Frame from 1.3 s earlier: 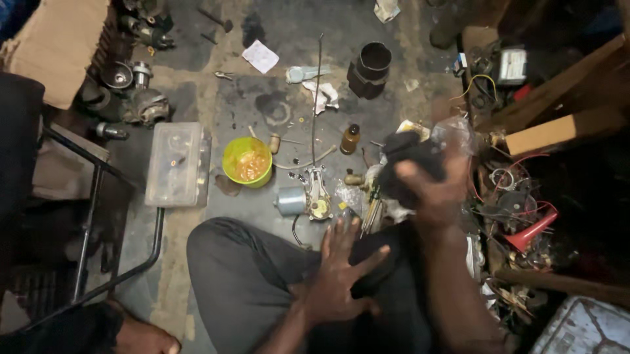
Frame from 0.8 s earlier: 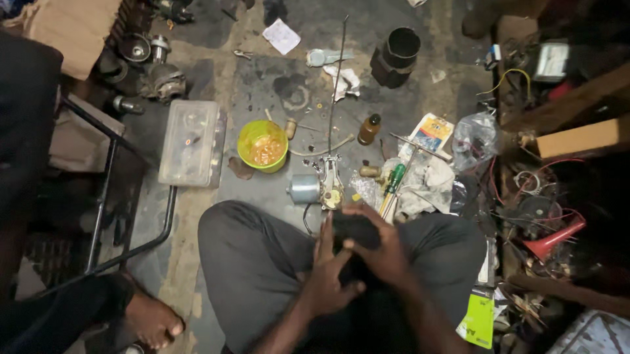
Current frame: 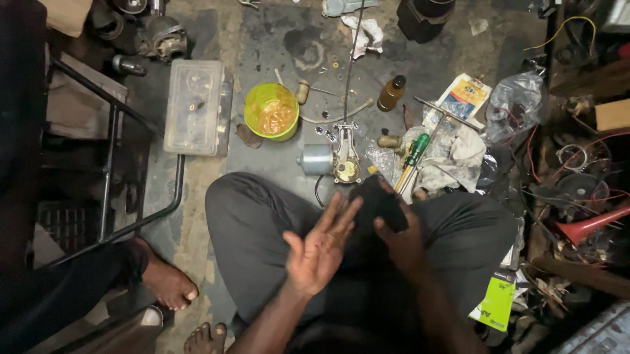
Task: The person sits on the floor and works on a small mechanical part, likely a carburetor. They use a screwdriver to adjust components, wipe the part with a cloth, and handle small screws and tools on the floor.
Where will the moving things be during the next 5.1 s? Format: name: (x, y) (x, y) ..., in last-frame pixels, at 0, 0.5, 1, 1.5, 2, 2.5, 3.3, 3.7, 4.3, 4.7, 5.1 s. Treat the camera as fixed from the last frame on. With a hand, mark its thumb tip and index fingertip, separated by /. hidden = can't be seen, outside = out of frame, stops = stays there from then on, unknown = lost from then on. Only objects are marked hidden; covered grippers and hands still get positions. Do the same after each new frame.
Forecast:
dark cloth rag: (376, 208) (388, 228) (396, 205) (401, 226) (348, 261) (320, 258) (334, 230) hidden hidden hidden hidden
lime green grease cup: (272, 111) (272, 111) (272, 111) (272, 111) (272, 111) (272, 111) (272, 111) (272, 111) (260, 106) (269, 104) (276, 104)
left hand: (291, 239)/(341, 195) (385, 289)/(378, 224) (298, 242)/(319, 180) (384, 280)/(366, 206) (346, 245)/(317, 208) (307, 231)/(298, 212) (297, 319)/(304, 294) (287, 302)/(288, 279) (254, 126)/(239, 121) (257, 124)/(246, 121) (265, 124)/(253, 118)
right hand: (372, 221)/(380, 189) (395, 212)/(392, 206) (398, 216)/(400, 196) (398, 219)/(397, 209) (345, 268)/(333, 240) (335, 291)/(332, 275) (337, 221)/(328, 203) (317, 133)/(304, 115) (289, 120)/(273, 96) (292, 102)/(276, 89) (298, 96)/(299, 98)

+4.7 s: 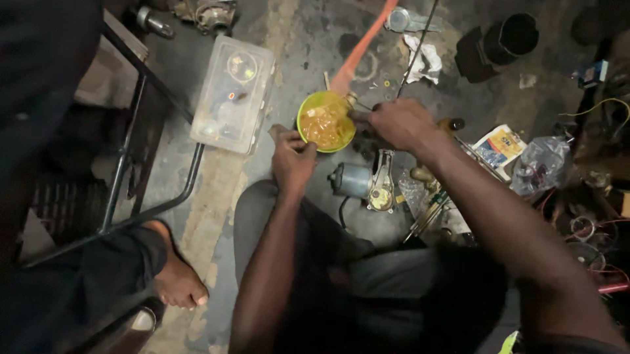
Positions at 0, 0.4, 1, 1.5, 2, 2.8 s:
lime green grease cup: (327, 122) (336, 124) (343, 132) (325, 123) (330, 125) (330, 125)
left hand: (313, 143)/(299, 134) (322, 145)/(308, 134) (326, 149)/(314, 134) (306, 143)/(297, 132) (359, 197)/(366, 171) (355, 206)/(359, 178)
right hand: (369, 138)/(351, 116) (372, 130)/(367, 129) (366, 177)/(354, 142) (401, 197)/(391, 170) (400, 231)/(393, 186) (391, 238)/(393, 221)

